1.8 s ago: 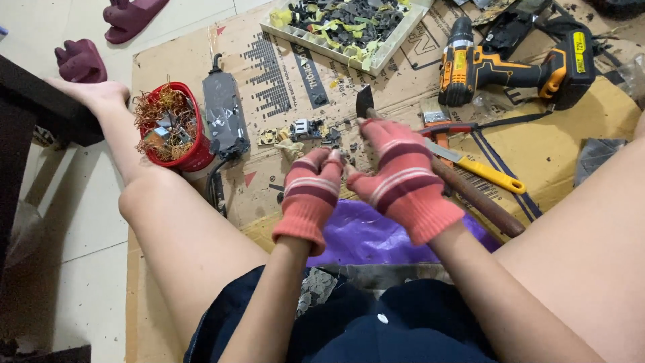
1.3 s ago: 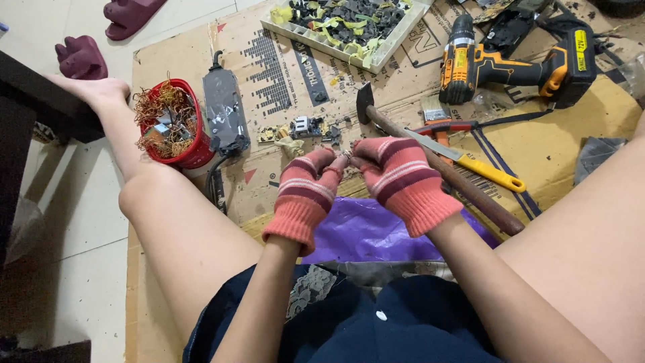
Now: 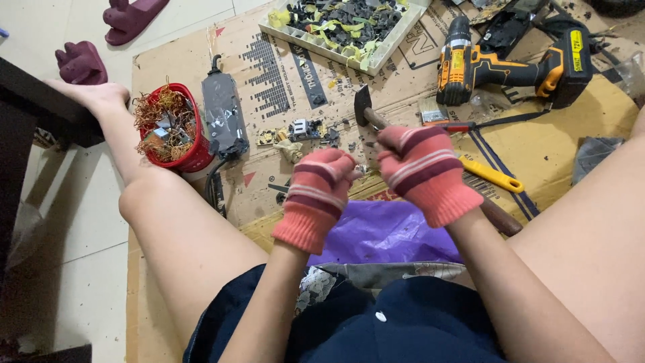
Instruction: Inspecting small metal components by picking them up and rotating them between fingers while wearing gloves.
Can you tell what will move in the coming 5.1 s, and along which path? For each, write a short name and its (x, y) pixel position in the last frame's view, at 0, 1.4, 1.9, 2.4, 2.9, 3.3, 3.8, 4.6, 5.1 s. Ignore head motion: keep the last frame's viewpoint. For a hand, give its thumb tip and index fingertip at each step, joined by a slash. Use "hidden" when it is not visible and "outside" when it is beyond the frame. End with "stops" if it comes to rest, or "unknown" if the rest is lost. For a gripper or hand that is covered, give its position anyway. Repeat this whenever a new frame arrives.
small wire-wound metal component: (360, 169) (341, 133) (361, 151) (355, 173) (335, 151) (332, 147) (334, 130) (281, 132) (328, 146)
left hand: (353, 174)/(353, 173) (341, 141)/(349, 141) (365, 154)/(366, 150) (355, 180)/(358, 176) (334, 149)/(335, 147) (339, 148)/(337, 143) (331, 130)/(326, 124) (285, 131)/(276, 128) (336, 150)/(329, 143)
right hand: (382, 151)/(371, 150) (347, 139)/(345, 136) (388, 124)/(383, 130) (379, 122)/(373, 127) (339, 208)/(350, 134) (339, 157)/(335, 155) (351, 158)/(341, 156) (351, 163)/(340, 159) (323, 149)/(327, 145)

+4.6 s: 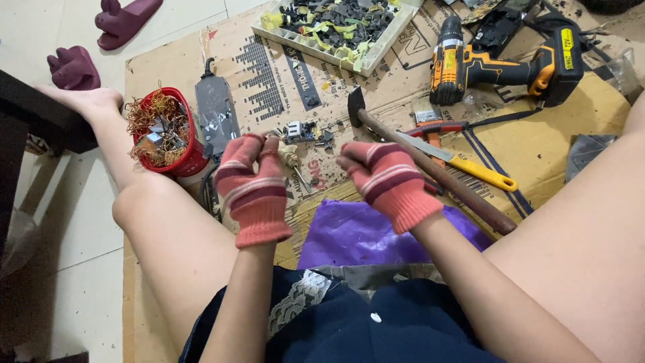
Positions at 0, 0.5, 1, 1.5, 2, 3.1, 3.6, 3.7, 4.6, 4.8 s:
small wire-wound metal component: (272, 137) (319, 150) (327, 155) (327, 169) (295, 146) (319, 160) (303, 137) (303, 146) (314, 139) (313, 148)
left hand: (276, 136)/(268, 132) (328, 153)/(320, 147) (334, 160)/(328, 156) (331, 165)/(324, 158) (296, 145)/(289, 143) (312, 150)/(304, 143) (305, 137)/(296, 134) (303, 145)/(294, 141) (311, 140)/(315, 143) (313, 134)/(315, 140)
right hand: (344, 167)/(332, 162) (314, 153)/(319, 149) (338, 156)/(339, 157) (330, 154)/(334, 157) (321, 182)/(316, 179) (328, 184)/(314, 178) (330, 181)/(323, 178) (336, 169)/(329, 170) (336, 156)/(331, 158) (325, 176)/(316, 169)

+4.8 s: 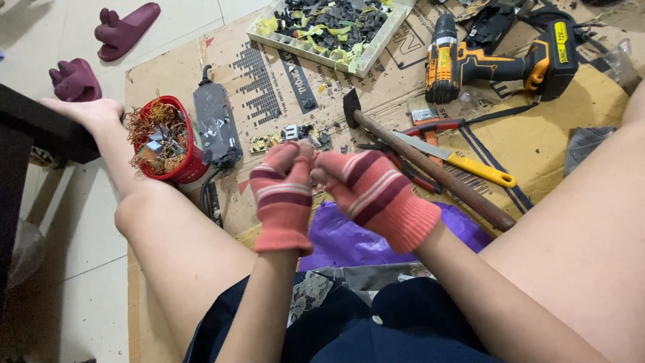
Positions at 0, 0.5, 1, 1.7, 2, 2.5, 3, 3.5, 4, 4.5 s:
small wire-wound metal component: (308, 149) (300, 145) (302, 141) (344, 170) (306, 129) (316, 148) (313, 144) (330, 158) (330, 157) (342, 170)
left hand: (309, 136)/(310, 141) (299, 143)/(299, 148) (306, 145)/(305, 139) (344, 173)/(342, 169) (312, 133)/(308, 130) (323, 151)/(318, 148) (314, 143)/(311, 141) (333, 162)/(327, 159) (335, 169)/(333, 163) (341, 175)/(339, 174)
right hand: (321, 177)/(312, 170) (316, 188)/(298, 186) (335, 189)/(353, 122) (355, 141)/(347, 142) (336, 182)/(327, 180) (318, 157)/(316, 174) (327, 184)/(316, 186) (332, 176)/(346, 127) (335, 177)/(338, 168) (357, 161)/(356, 160)

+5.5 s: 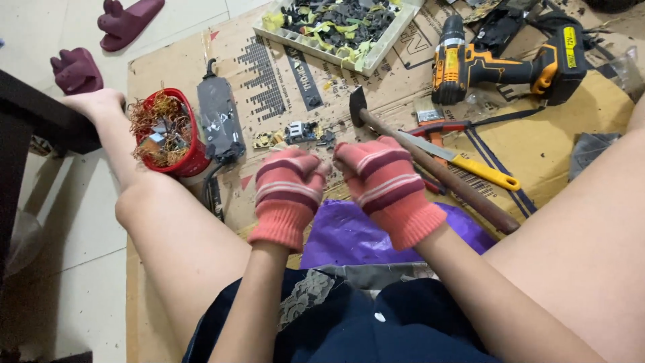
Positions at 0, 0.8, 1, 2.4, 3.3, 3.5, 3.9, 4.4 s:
small wire-wound metal component: (326, 162) (342, 170) (312, 159) (301, 163) (319, 161) (318, 162) (328, 162) (351, 183)
left hand: (326, 172)/(324, 168) (344, 177)/(342, 186) (324, 167)/(319, 165) (302, 165)/(299, 167) (320, 167)/(331, 172) (318, 163)/(313, 163) (324, 164)/(326, 166) (347, 187)/(349, 185)
right hand: (346, 171)/(341, 165) (381, 124)/(380, 124) (378, 121)/(394, 96) (332, 165)/(330, 170) (314, 174)/(327, 174) (319, 183)/(332, 187) (339, 166)/(343, 177) (378, 137)/(364, 139)

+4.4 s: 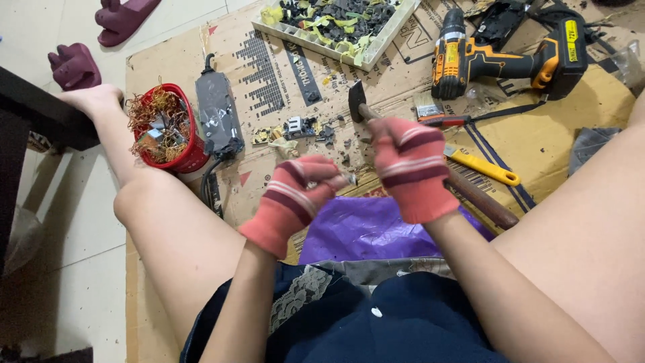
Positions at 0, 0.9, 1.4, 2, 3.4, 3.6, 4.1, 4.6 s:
small wire-wound metal component: (349, 178) (324, 144) (339, 155) (320, 158) hidden hidden hidden hidden
left hand: (345, 183)/(347, 180) (322, 144)/(320, 144) (337, 155)/(343, 158) (319, 164)/(318, 159) (355, 160)/(356, 170) (359, 166)/(373, 180) (348, 145)/(344, 141) (352, 170)/(351, 160)
right hand: (376, 132)/(362, 134) (340, 163)/(327, 164) (355, 142)/(360, 151) (385, 106)/(382, 128) (385, 105)/(370, 110) (356, 115)/(354, 107) (351, 138)/(355, 127) (378, 141)/(370, 139)

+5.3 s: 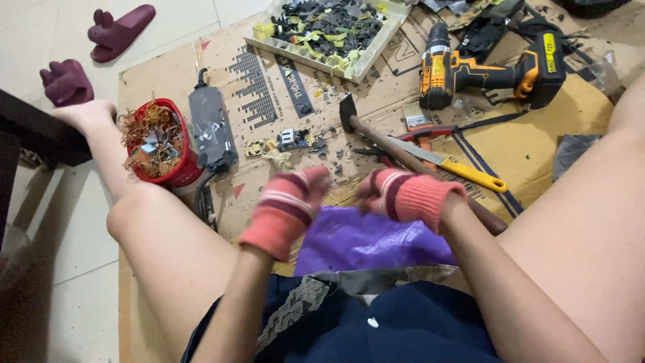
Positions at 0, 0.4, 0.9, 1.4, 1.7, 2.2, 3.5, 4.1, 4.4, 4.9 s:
thin copper wire strand: hidden (356, 180) (344, 209) (360, 191) (353, 229) (363, 190) (311, 186) (359, 170) (382, 163) (339, 177)
left hand: (329, 186)/(339, 182) (366, 181)/(364, 191) (350, 175)/(350, 184) (349, 214)/(350, 216) (335, 164)/(336, 167) (339, 202)/(364, 192) (284, 173)/(296, 177) (314, 175)/(338, 182) (299, 171)/(323, 182) (356, 184)/(352, 174)
right hand: (368, 207)/(358, 206) (360, 172)/(355, 175) (350, 179)/(347, 193) (368, 186)/(375, 187) (356, 237)/(353, 236) (367, 195)/(372, 193) (298, 201)/(293, 136) (351, 134)/(336, 152) (399, 109)/(393, 150) (338, 158)/(327, 166)

